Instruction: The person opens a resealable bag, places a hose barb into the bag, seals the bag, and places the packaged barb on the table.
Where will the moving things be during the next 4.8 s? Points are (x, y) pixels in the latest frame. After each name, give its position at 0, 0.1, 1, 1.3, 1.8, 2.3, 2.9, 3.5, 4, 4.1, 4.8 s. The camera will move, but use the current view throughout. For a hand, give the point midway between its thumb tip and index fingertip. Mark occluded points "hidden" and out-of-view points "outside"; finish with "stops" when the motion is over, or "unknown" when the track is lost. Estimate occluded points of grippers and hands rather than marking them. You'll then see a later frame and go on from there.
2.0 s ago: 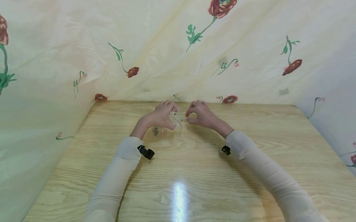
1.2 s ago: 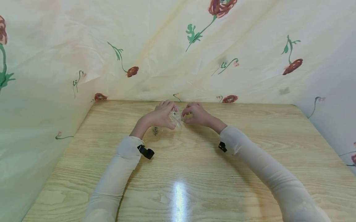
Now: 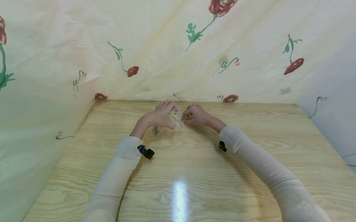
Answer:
small metal hose barb: (182, 120) (182, 120) (183, 122) (183, 123) (183, 125) (181, 126) (181, 126) (185, 127) (188, 124) (188, 124) (189, 119)
right hand: (189, 121) (189, 121) (189, 124) (190, 125) (189, 126) (188, 127) (188, 127) (192, 127) (194, 126) (195, 125) (195, 119)

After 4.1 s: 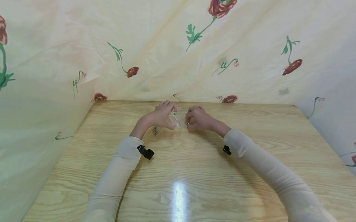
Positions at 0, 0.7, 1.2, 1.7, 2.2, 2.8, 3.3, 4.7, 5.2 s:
small metal hose barb: (188, 124) (188, 119) (188, 113) (187, 108) (184, 107) (180, 112) (179, 115) hidden hidden
right hand: (194, 125) (195, 120) (194, 114) (193, 108) (191, 108) (187, 112) (185, 114) stops

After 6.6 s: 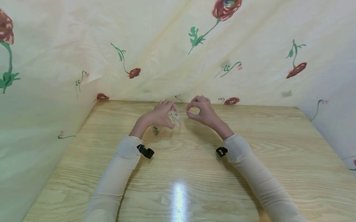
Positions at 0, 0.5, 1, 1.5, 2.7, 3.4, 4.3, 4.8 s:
clear resealable plastic bag: (167, 124) (167, 124) (165, 124) (166, 124) (160, 124) stops
left hand: (179, 118) (180, 119) (178, 120) (179, 120) (172, 121) stops
right hand: (192, 112) (190, 113) (188, 115) (186, 114) (182, 115) (183, 118) (184, 120) (187, 120)

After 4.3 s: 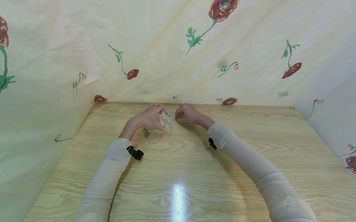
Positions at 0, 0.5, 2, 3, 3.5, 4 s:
right hand: (182, 120) (185, 121) (186, 114) (182, 113) (180, 116) (179, 117)

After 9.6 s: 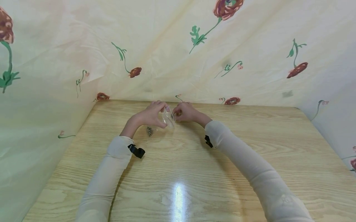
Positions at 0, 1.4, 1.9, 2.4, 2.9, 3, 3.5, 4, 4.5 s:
small metal hose barb: (175, 118) (176, 123) (177, 123) (177, 123) (178, 123) (178, 123) (179, 119) (180, 115) (181, 113)
right hand: (180, 118) (184, 123) (185, 123) (185, 124) (185, 124) (186, 124) (186, 120) (187, 115) (188, 113)

